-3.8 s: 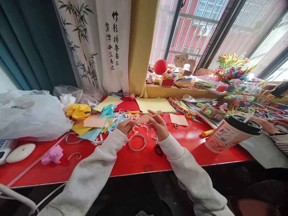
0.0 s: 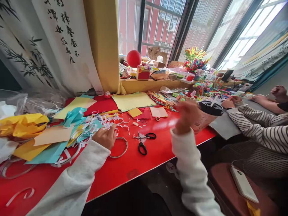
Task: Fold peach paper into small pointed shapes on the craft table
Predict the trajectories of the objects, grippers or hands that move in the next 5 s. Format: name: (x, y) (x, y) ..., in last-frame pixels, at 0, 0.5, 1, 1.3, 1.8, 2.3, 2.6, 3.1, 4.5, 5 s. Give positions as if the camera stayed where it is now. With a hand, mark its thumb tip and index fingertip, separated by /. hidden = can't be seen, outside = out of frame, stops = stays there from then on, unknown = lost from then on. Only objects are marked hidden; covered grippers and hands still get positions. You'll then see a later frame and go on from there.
peach paper square: (158, 112) (154, 112) (119, 112) (115, 120) (117, 116) (120, 118) (122, 119) (121, 125) (122, 127) (123, 122)
left hand: (114, 132)/(117, 125) (115, 132)/(117, 128) (119, 108)/(117, 110) (114, 117)/(110, 118) (110, 115)/(110, 117) (119, 120)/(120, 115) (119, 119)/(120, 112) (119, 121)/(118, 119) (120, 122)/(116, 125) (123, 124)/(120, 125)

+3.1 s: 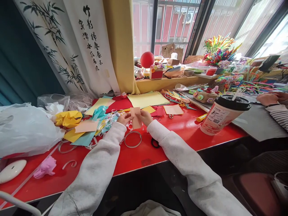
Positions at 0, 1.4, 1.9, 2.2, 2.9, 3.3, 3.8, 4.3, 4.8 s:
peach paper square: (136, 118) (137, 120) (138, 116) (139, 115) (137, 130) (143, 120) (144, 116) (138, 115) (137, 122)
left hand: (135, 116)/(134, 114) (136, 117)/(132, 120) (138, 118)/(135, 120) (140, 120)/(136, 122) (135, 119)/(133, 121) (141, 119)/(137, 123) (141, 119)/(140, 113) (138, 116)/(134, 110) (133, 114)/(133, 110)
right hand: (134, 113)/(135, 116) (135, 114)/(137, 118) (138, 110)/(138, 114) (140, 109)/(140, 112) (133, 116)/(134, 116) (142, 108)/(144, 111) (147, 104)/(148, 106) (139, 113)/(137, 105) (140, 112)/(139, 111)

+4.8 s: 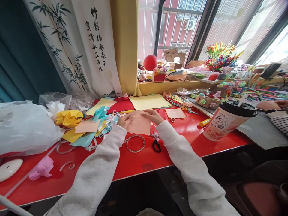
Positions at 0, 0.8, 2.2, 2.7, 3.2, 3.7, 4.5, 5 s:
peach paper square: (140, 124) (141, 126) (140, 129) (140, 129) (142, 129) (142, 129) (136, 127) (137, 130)
left hand: (136, 116)/(136, 112) (139, 118)/(140, 115) (140, 120)/(139, 121) (140, 121)/(139, 123) (140, 121)/(138, 125) (140, 125)/(140, 125) (135, 117)/(136, 116) (137, 119)/(138, 118)
right hand: (143, 114)/(141, 113) (142, 114)/(142, 117) (139, 117)/(138, 117) (139, 117)/(139, 117) (140, 116)/(140, 117) (139, 116)/(140, 118) (139, 116)/(135, 113) (139, 120)/(135, 121)

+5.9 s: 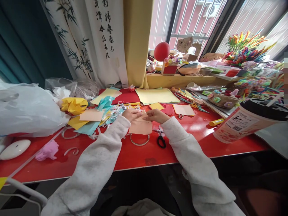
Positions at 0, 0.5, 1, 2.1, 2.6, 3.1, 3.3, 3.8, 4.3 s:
right hand: (143, 120)/(147, 120) (143, 123)/(142, 120) (142, 121)/(143, 122) (142, 113)/(146, 119) (143, 115)/(147, 120) (144, 115)/(144, 118) (144, 116)/(144, 119) (143, 117)/(145, 119) (142, 119)/(147, 121)

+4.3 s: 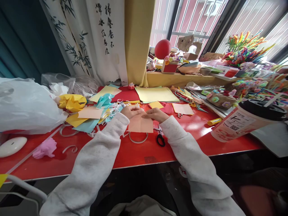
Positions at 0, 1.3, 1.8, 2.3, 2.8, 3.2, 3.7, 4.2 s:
peach paper square: (141, 123) (137, 122) (133, 125) (135, 122) (140, 113) (141, 114) stops
left hand: (143, 112)/(142, 112) (137, 108)/(138, 113) (137, 109)/(136, 113) (138, 107)/(136, 111) (138, 107)/(138, 107) (139, 107)/(138, 108) (140, 106)/(141, 105) (140, 104)/(139, 100)
right hand: (143, 117)/(147, 119) (138, 110)/(144, 117) (136, 114)/(144, 120) (139, 115)/(140, 117) (145, 106)/(144, 109) (144, 107)/(144, 108) (145, 106)/(144, 107) (147, 105)/(145, 104)

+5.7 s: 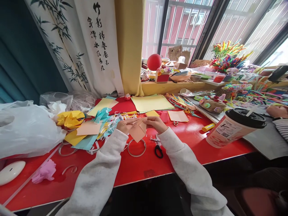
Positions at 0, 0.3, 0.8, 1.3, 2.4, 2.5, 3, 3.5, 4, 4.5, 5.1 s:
peach paper square: (138, 131) (138, 133) (138, 132) (139, 131) (144, 133) (144, 133) (144, 133) (143, 133) (145, 134) (146, 133) (148, 130)
left hand: (139, 123)/(140, 119) (139, 125)/(140, 120) (139, 125)/(140, 122) (135, 125)/(141, 120) (143, 125)/(142, 124) (143, 125)/(142, 124) (142, 125)/(142, 124) (143, 125)/(141, 124) (144, 129)/(142, 129) (144, 130)/(142, 132) (145, 131)/(144, 132)

